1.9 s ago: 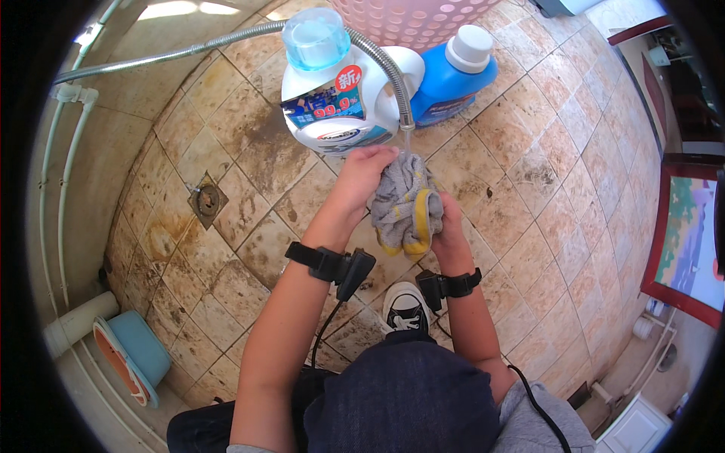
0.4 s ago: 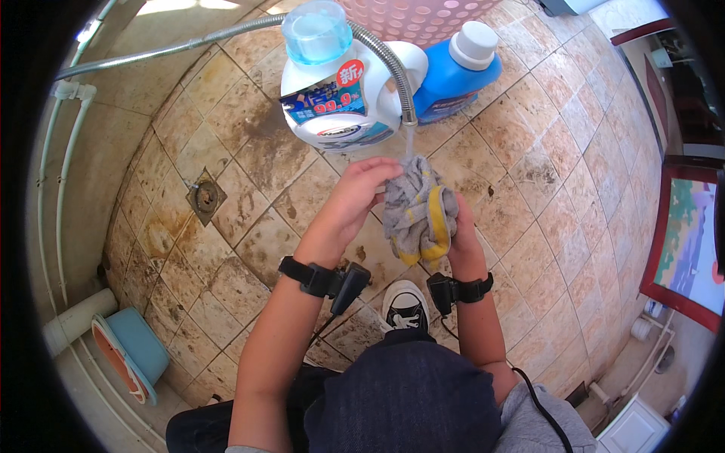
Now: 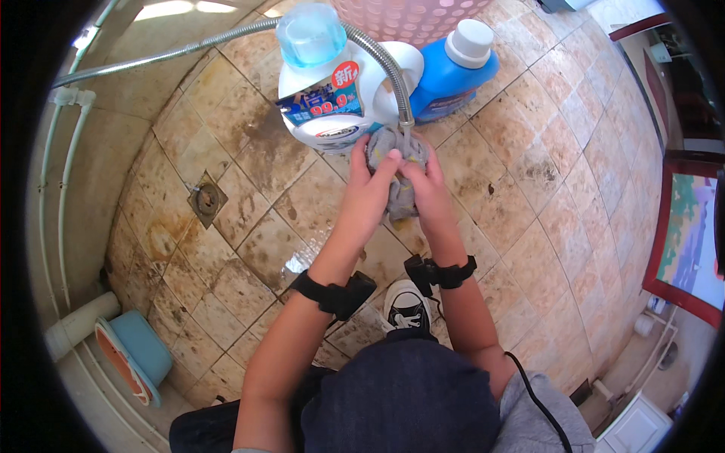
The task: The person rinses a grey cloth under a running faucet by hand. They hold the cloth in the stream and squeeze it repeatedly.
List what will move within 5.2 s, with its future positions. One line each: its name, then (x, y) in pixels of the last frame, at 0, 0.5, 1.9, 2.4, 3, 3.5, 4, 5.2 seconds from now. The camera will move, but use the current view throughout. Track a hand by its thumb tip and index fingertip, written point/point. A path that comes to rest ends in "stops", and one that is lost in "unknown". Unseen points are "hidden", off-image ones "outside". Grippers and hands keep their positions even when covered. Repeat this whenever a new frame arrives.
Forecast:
grey cloth with yellow trim: (398, 164) (390, 146) (388, 180) (409, 178) (406, 175) (405, 176) (396, 185) (415, 181)
left hand: (392, 145)/(381, 135) (380, 140)/(372, 132) (340, 162)/(362, 155) (377, 178)/(374, 150) (361, 165)/(371, 137) (373, 163)/(384, 148) (362, 187)/(376, 164) (401, 160)/(398, 147)
right hand: (405, 155)/(406, 134) (397, 140)/(399, 133) (406, 168)/(412, 136) (456, 189)/(450, 145) (452, 168)/(438, 144) (457, 163)/(436, 145) (448, 163)/(421, 147) (466, 167)/(441, 148)

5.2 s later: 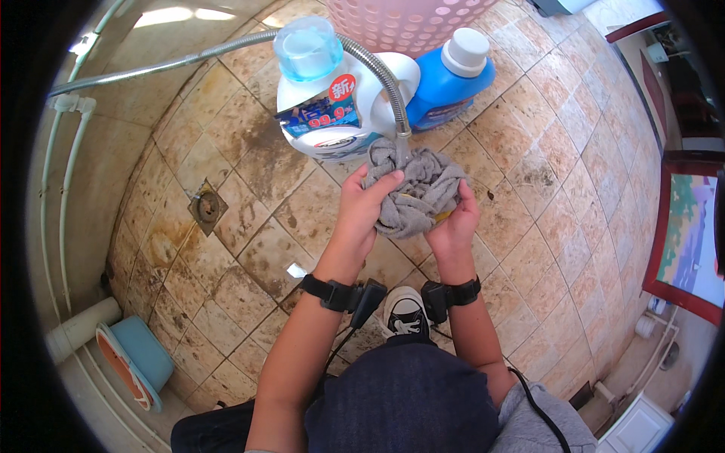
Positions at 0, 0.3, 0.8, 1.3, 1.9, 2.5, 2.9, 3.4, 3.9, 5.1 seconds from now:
grey cloth with yellow trim: (413, 190) (414, 192) (411, 196) (403, 196) (403, 179) (410, 172) (435, 160) (399, 170) (383, 186) (273, 180)
left hand: (399, 170)/(397, 157) (401, 177)/(395, 160) (397, 189)/(390, 165) (375, 187)/(376, 171) (369, 201)/(362, 164) (379, 143)/(394, 138) (412, 123)/(399, 139) (392, 167)/(375, 148) (324, 173)/(348, 166) (159, 167)/(186, 136)
right hand: (464, 176)/(439, 158) (462, 178)/(439, 159) (463, 182)/(440, 164) (456, 181)/(436, 162) (464, 185)/(446, 142) (442, 166)/(433, 145) (419, 138)/(417, 137) (425, 146)/(415, 139) (419, 192)/(425, 159) (402, 155)/(377, 150)

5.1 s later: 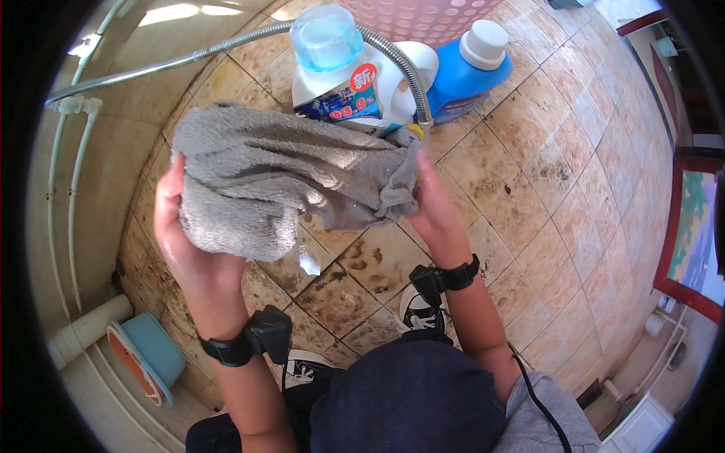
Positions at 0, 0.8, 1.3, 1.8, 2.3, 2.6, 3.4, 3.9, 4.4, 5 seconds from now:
grey cloth with yellow trim: (289, 176) (285, 158) (318, 163) (353, 164) (354, 158) (356, 157) (293, 163) (290, 167) (303, 200) (291, 207)
left hand: (169, 165)/(197, 132) (106, 157)/(129, 124) (148, 170)/(179, 140) (196, 169)/(225, 138) (195, 145)/(227, 119) (195, 136)/(227, 111) (115, 170)/(139, 130) (108, 177)/(129, 137) (127, 214)/(137, 160) (124, 223)/(131, 164)
right hand: (419, 149)/(394, 144) (471, 167)/(447, 147) (516, 171)/(493, 143) (506, 176)/(517, 144) (510, 181)/(526, 143) (508, 174)/(525, 137) (473, 186)/(491, 132) (473, 191)/(489, 138) (477, 196)/(492, 136) (478, 169)/(476, 136)

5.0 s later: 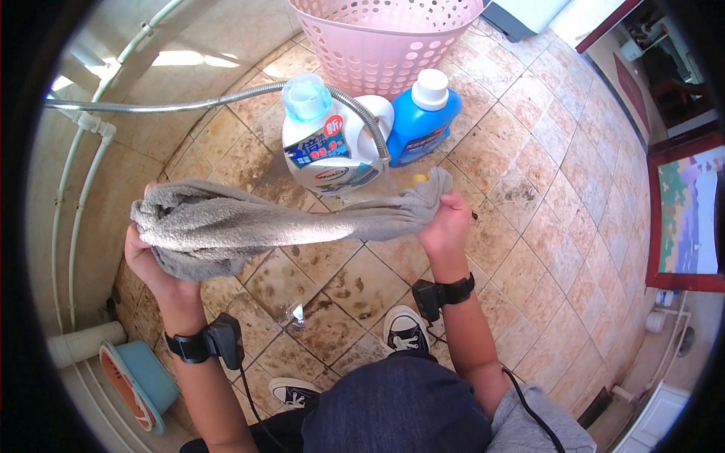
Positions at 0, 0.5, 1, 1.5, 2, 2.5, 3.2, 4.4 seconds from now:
grey cloth with yellow trim: (283, 225) (256, 229) (261, 227) (297, 215) (383, 209) (443, 204) (415, 228) (400, 221)
left hand: (146, 226)/(157, 180) (117, 231)/(124, 194) (112, 233)/(119, 196) (152, 221)/(162, 188) (234, 216)/(253, 182) (372, 231)/(379, 223) (353, 253)/(365, 214) (356, 220)/(375, 210)
right hand: (437, 195)/(434, 168) (413, 206)/(420, 196) (421, 205)/(423, 200) (455, 195)/(454, 183) (524, 185)/(509, 161) (565, 170)/(537, 135) (526, 187)/(505, 164) (452, 224)/(463, 182)

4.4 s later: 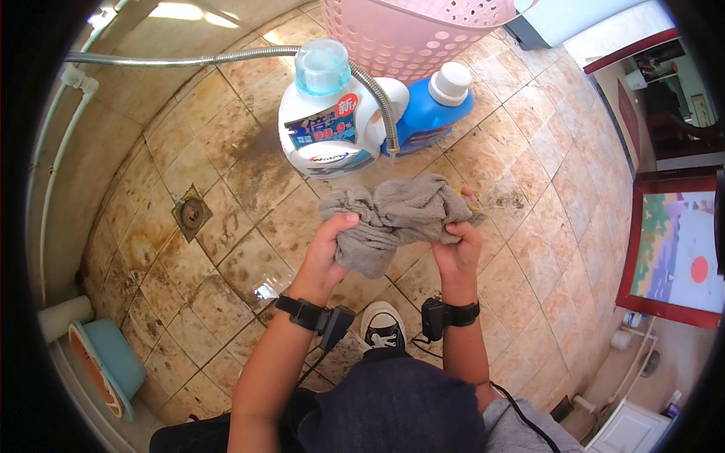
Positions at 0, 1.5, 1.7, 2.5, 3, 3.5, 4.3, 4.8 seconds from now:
grey cloth with yellow trim: (397, 216) (373, 202) (369, 203) (392, 218) (404, 204) (397, 191) (415, 175) (405, 180)
left hand: (352, 211)/(371, 201) (314, 217)/(336, 189) (309, 221)/(331, 191) (345, 234)/(356, 203) (361, 188)/(375, 176) (342, 196)/(362, 179) (387, 150)/(388, 159) (384, 164)/(361, 163)
right hand: (450, 226)/(465, 184) (457, 208)/(455, 164) (451, 207)/(452, 170) (471, 219)/(470, 195) (476, 226)/(479, 194) (463, 195)/(470, 166) (389, 166)/(398, 157) (408, 171)/(413, 161)

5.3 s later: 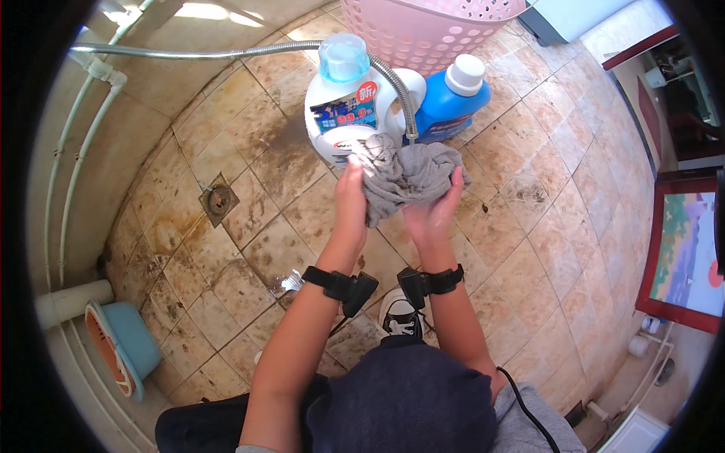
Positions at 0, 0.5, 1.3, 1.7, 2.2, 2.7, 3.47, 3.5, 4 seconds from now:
grey cloth with yellow trim: (406, 174) (381, 190) (373, 183) (367, 180) (360, 189) (345, 190) (334, 185) (335, 184) (376, 186)
left hand: (358, 156)/(369, 151) (350, 175)/(362, 163) (353, 177)/(350, 162) (344, 185)/(352, 171) (336, 203)/(350, 178) (320, 197)/(336, 173) (326, 183)/(342, 156) (329, 182)/(344, 157) (350, 173)/(350, 154)
right hand: (463, 165)/(428, 144) (408, 203)/(395, 162) (421, 162)/(406, 148) (452, 152)/(432, 139) (424, 162)/(422, 148) (425, 168)/(430, 149) (396, 179)/(366, 175) (397, 179)/(362, 176) (432, 176)/(433, 162)

